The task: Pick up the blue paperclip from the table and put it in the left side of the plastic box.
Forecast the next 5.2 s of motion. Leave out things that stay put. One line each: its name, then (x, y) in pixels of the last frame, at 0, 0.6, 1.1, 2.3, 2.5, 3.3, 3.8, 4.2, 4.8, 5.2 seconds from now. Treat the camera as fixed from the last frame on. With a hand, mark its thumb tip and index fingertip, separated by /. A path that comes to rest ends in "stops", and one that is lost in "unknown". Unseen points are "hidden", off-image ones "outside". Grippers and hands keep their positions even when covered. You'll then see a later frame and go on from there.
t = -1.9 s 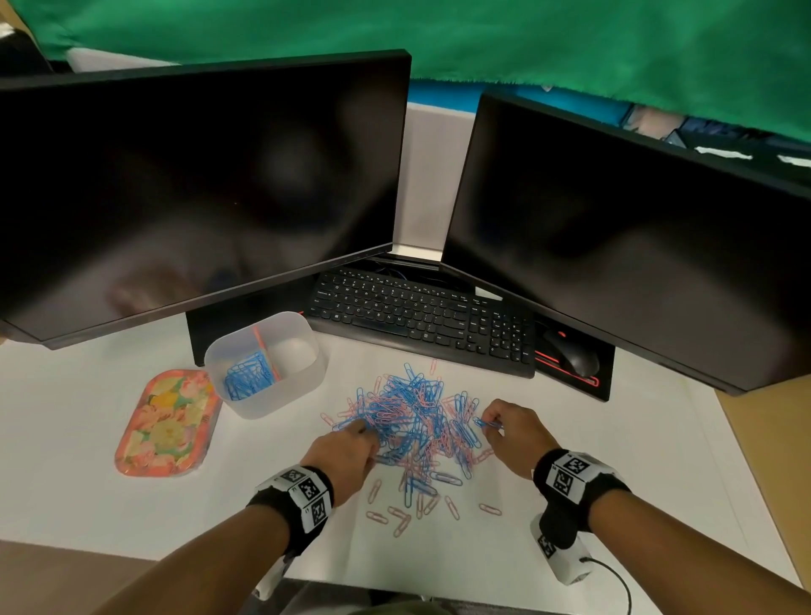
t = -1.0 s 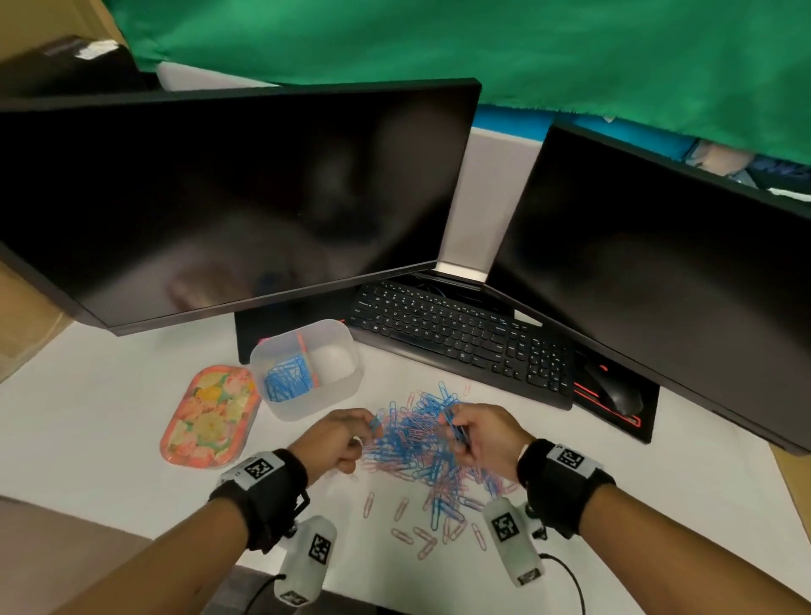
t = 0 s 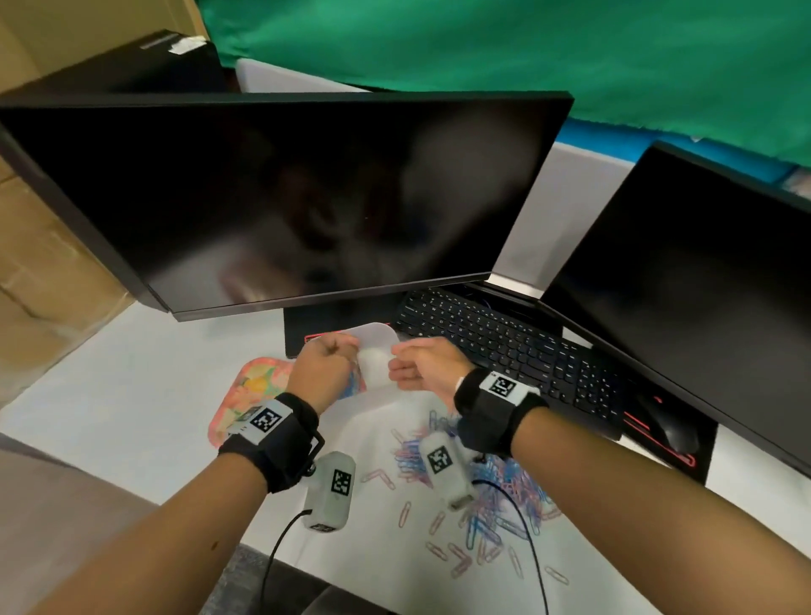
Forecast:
small bunch of blue paperclips: hidden hidden hidden (535, 485) (545, 503) (544, 515) (543, 523) (540, 508) (533, 484) (414, 398)
small bunch of blue paperclips: hidden hidden hidden hidden hidden hidden (420, 440) (427, 439) (423, 414) hidden
left hand: (349, 341)/(361, 346) (410, 455)/(420, 438) (394, 459)/(403, 459) (390, 435)/(406, 435) (407, 429)/(409, 438) (408, 445)/(409, 444) (413, 442)/(425, 436) (427, 445)/(429, 448) (411, 423)/(427, 412) (326, 371)/(336, 367)
right hand: (399, 352)/(390, 352) (493, 527)/(472, 520) (501, 566)/(486, 551) (546, 487)/(527, 479) (546, 493)/(532, 479) (535, 534)/(518, 526) (532, 522)/(538, 538) (535, 500)/(521, 497) (519, 465)/(512, 473) (399, 384)/(391, 384)

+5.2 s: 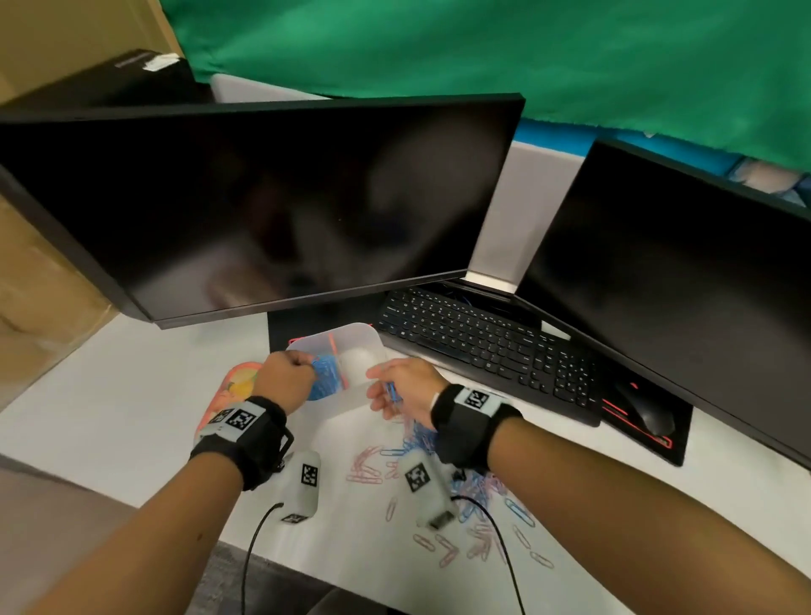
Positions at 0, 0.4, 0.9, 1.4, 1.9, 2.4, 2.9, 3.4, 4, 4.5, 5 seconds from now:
small bunch of blue paperclips: hidden hidden hidden (516, 509) hidden hidden hidden hidden (486, 478) (404, 422) hidden
small bunch of blue paperclips: hidden hidden hidden hidden (453, 487) (440, 459) hidden hidden (424, 453) (325, 376) hidden
left hand: (308, 371)/(318, 367) (298, 360)/(305, 359) (407, 413)/(419, 421) (463, 492)/(460, 491) (448, 487)/(459, 488) (426, 475)/(444, 457) (421, 452)/(428, 453) (454, 465)/(452, 468) (424, 444)/(438, 435) (322, 352)/(333, 355) (305, 336)/(314, 340)
right hand: (378, 379)/(370, 379) (339, 350)/(336, 350) (502, 432)/(492, 442) (522, 514)/(512, 505) (519, 505)/(505, 503) (496, 503)/(506, 506) (509, 515)/(493, 497) (507, 504)/(490, 491) (482, 466)/(481, 470) (385, 409)/(382, 414) (334, 350)/(327, 356)

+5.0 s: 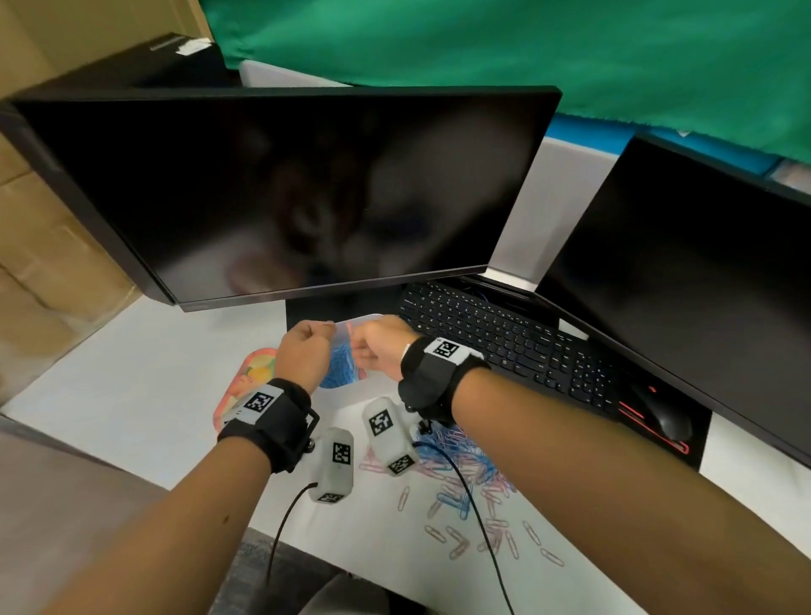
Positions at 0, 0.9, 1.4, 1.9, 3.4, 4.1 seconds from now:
tangled blue paperclips: hidden hidden (443, 453) (435, 450) (441, 420) (420, 407)
left hand: (325, 324)/(334, 328) (449, 489)/(451, 492) (437, 460)/(453, 452) (429, 448)/(442, 435) (437, 419)/(440, 417) (417, 403)/(420, 399)
right hand: (354, 339)/(346, 345) (474, 494)/(467, 496) (496, 471)/(475, 461) (513, 472)/(492, 464) (503, 437)/(490, 437) (423, 430)/(424, 444)

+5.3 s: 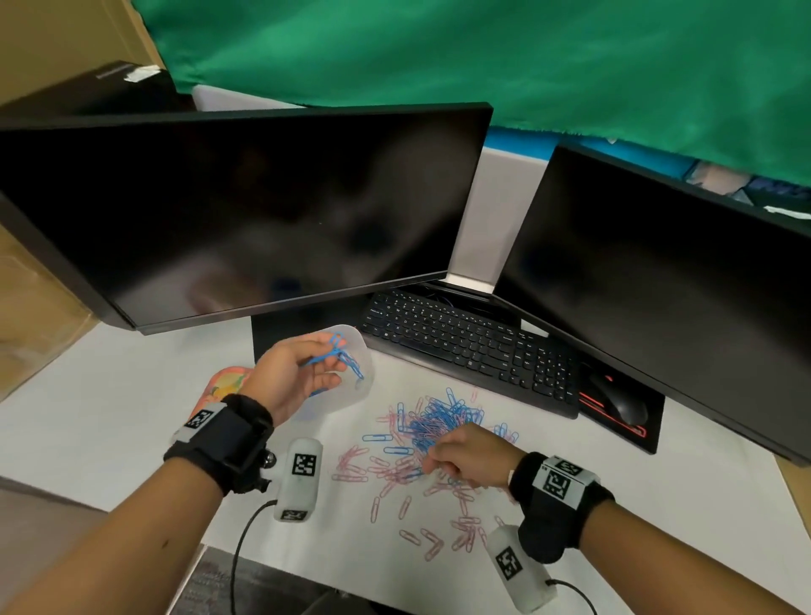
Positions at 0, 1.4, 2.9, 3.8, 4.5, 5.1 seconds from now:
tangled blue paperclips: (340, 358) (420, 413) hidden hidden hidden hidden
left hand: (330, 347)/(347, 347) (417, 407)/(428, 407) (266, 353)/(277, 352) (343, 394)/(357, 399) (410, 463)/(414, 466) (391, 444)/(406, 446)
right hand: (430, 449)/(428, 474) (443, 412)/(442, 431) (340, 381)/(336, 387) (426, 378)/(413, 383) (499, 469)/(487, 469) (482, 466)/(467, 466)

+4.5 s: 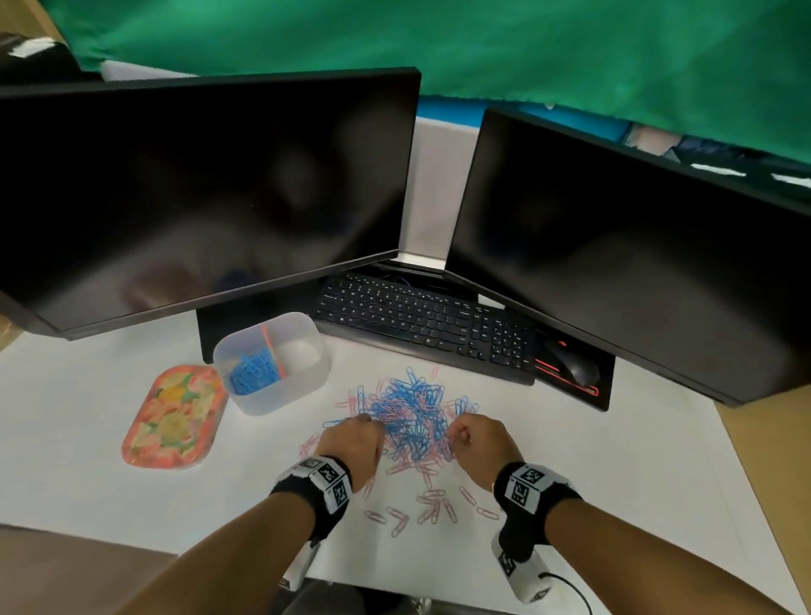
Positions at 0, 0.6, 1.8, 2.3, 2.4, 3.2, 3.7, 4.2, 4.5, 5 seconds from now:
handful of blue paperclips: hidden hidden hidden (359, 413) (361, 413) (358, 412) (356, 411) (342, 424) (347, 421) (355, 415)
small bunch of blue paperclips: hidden hidden (425, 419) (432, 418) (436, 416) (426, 415) (420, 414) (414, 417) (413, 411) (412, 402)
left hand: (371, 445)/(376, 447) (351, 428)/(366, 428) (349, 424)/(361, 413) (347, 421)/(363, 410) (342, 416)/(362, 411) (349, 434)/(351, 438) (347, 417)/(367, 404) (349, 414)/(352, 415) (360, 407)/(354, 416) (356, 413)/(360, 417)
right hand: (459, 440)/(447, 443) (442, 440)/(427, 441) (427, 408)/(415, 406) (442, 432)/(425, 407) (447, 435)/(425, 406) (402, 427)/(395, 430) (412, 420)/(408, 421) (402, 427)/(402, 425) (402, 428)/(397, 428) (397, 408)/(398, 424)

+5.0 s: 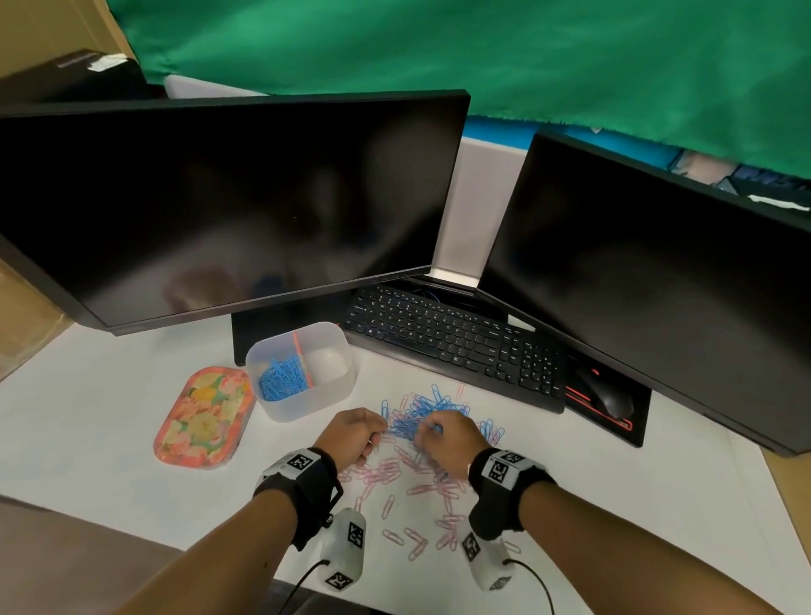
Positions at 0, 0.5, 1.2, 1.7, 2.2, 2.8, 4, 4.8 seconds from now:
handful of blue paperclips: (380, 431) (388, 426) (388, 417) (355, 391) (292, 372) hidden hidden hidden
small bunch of blue paperclips: (438, 422) (438, 413) (411, 395) hidden hidden hidden hidden hidden
left hand: (380, 428)/(385, 433) (415, 423)/(416, 430) (379, 379)/(411, 396) (339, 361)/(374, 366) (291, 335)/(281, 339) (349, 431)/(351, 423) (384, 390)/(384, 393) (375, 413)/(370, 408)
right hand: (422, 426)/(422, 443) (415, 417)/(414, 423) (396, 400)/(387, 404) (416, 354)/(399, 359) (474, 415)/(466, 428) (528, 459)/(517, 448) (513, 451)/(503, 440) (526, 468)/(502, 456)

